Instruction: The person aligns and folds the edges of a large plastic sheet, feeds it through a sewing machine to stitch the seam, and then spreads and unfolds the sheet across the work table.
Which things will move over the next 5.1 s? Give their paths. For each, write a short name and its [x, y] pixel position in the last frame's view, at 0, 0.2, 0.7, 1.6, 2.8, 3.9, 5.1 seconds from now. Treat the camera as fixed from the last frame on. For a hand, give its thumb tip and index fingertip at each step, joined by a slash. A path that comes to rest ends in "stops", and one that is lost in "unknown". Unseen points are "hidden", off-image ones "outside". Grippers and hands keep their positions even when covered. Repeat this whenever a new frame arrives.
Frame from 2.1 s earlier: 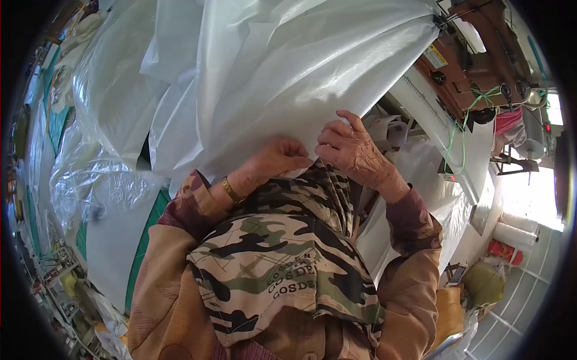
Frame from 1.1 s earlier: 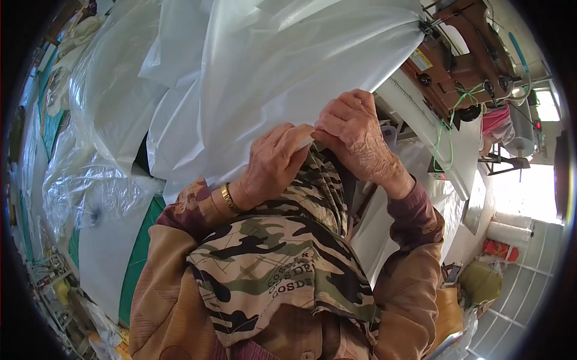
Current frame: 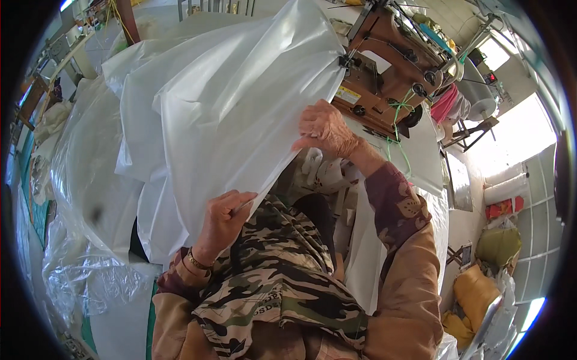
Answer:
large translucent white plastic sheet: [216, 130] [215, 126] [234, 116] [240, 99] [242, 91] [230, 85] [227, 82]
left hand: [250, 205]/[254, 197] [251, 209]/[256, 201] [270, 220]/[281, 208] [301, 149]/[306, 141] [328, 99]/[327, 98] [324, 97]/[329, 94] [330, 85]/[332, 81]
right hand: [296, 152]/[311, 136] [304, 130]/[317, 119] [318, 105]/[321, 115] [325, 91]/[314, 102] [332, 99]/[336, 82] [339, 92]/[342, 75] [335, 92]/[342, 73]

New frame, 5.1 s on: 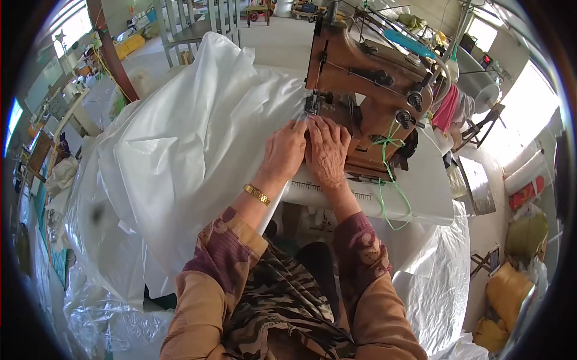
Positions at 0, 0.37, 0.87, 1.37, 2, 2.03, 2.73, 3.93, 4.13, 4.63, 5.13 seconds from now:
large translucent white plastic sheet: [189, 157] [193, 155] [189, 156] [194, 161] [193, 167] [194, 167] [194, 177] [148, 189] [135, 191] [156, 181] [175, 190]
left hand: [299, 135]/[300, 132] [300, 135]/[300, 131] [298, 134]/[299, 129] [219, 123]/[210, 110] [219, 133]/[213, 134] [219, 133]/[213, 134] [158, 154]/[154, 154] [224, 274]/[223, 264] [226, 266]/[225, 255] [225, 255]/[224, 243] [246, 228]/[242, 210]
right hand: [308, 141]/[310, 118] [308, 141]/[310, 119] [308, 141]/[309, 123] [335, 40]/[335, 27] [314, 3]/[330, 7] [316, 4]/[333, 8] [319, 43]/[327, 35] [215, 217]/[230, 197] [220, 194]/[225, 190] [240, 239]/[231, 245] [240, 247]/[243, 249]

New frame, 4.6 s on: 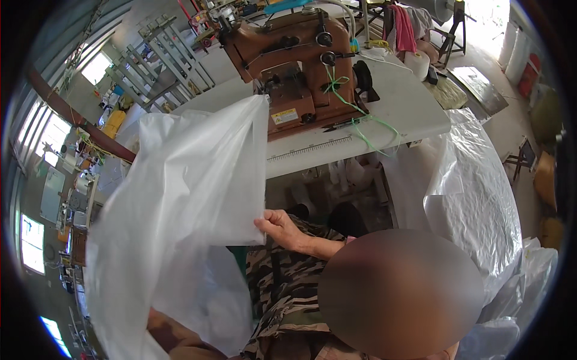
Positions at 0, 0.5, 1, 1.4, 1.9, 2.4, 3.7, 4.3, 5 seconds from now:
large translucent white plastic sheet: [176, 202] [191, 202] [188, 199] [185, 200] [191, 198] [202, 197] [196, 216] [207, 205] [215, 201]
left hand: [251, 239]/[247, 230] [254, 208]/[246, 195] [237, 171]/[229, 160] [232, 164]/[225, 152] [288, 198]/[290, 185] [240, 189]/[240, 173] [249, 205]/[251, 203] [217, 186]/[214, 186] [220, 194]/[221, 191]
right hand: [255, 220]/[252, 229] [258, 226]/[263, 228] [272, 106]/[272, 105] [276, 100]/[273, 98] [271, 80]/[279, 86] [277, 129]/[284, 126] [253, 225]/[259, 222] [245, 184]/[249, 167] [290, 185]/[295, 186]

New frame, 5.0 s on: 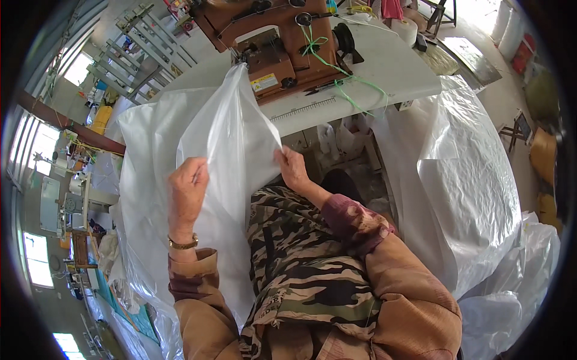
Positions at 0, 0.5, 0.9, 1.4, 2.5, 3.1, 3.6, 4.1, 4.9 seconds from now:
large translucent white plastic sheet: [198, 175] [191, 180] [190, 178] [180, 171] [176, 179] stops
left hand: [201, 167]/[201, 163] [247, 172]/[246, 171] [248, 176]/[240, 181] [240, 104]/[230, 102] [236, 81]/[241, 72] stops
right hand: [275, 154]/[281, 154] [252, 207]/[264, 207] [254, 202]/[258, 196] [252, 150]/[247, 143] [274, 61]/[273, 61] [272, 83]/[275, 78] [275, 85]/[276, 84] [268, 88]/[269, 88] [261, 83]/[262, 95]

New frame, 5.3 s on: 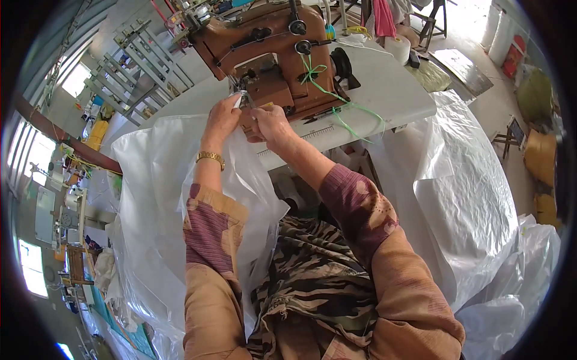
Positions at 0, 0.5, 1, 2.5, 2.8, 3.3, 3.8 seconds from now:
right hand: [249, 110]/[245, 114] [248, 109]/[244, 114] [248, 114]/[240, 118] [252, 117]/[257, 105] stops

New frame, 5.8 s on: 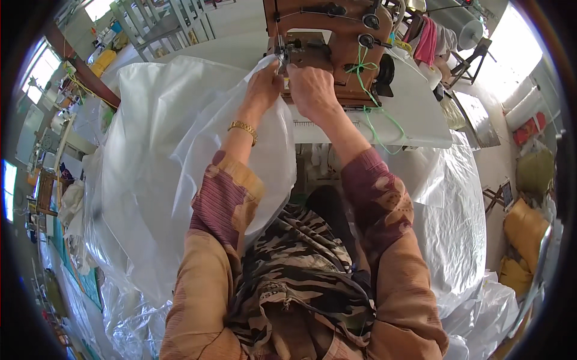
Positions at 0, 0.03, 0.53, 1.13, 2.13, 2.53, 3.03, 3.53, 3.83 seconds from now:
left hand: [278, 76]/[280, 65] [278, 75]/[279, 65] [277, 78]/[269, 70] [281, 77]/[277, 65] [274, 82]/[275, 69] [274, 83]/[276, 69] [276, 82]/[277, 68] [281, 83]/[282, 72] [277, 84]/[277, 68]

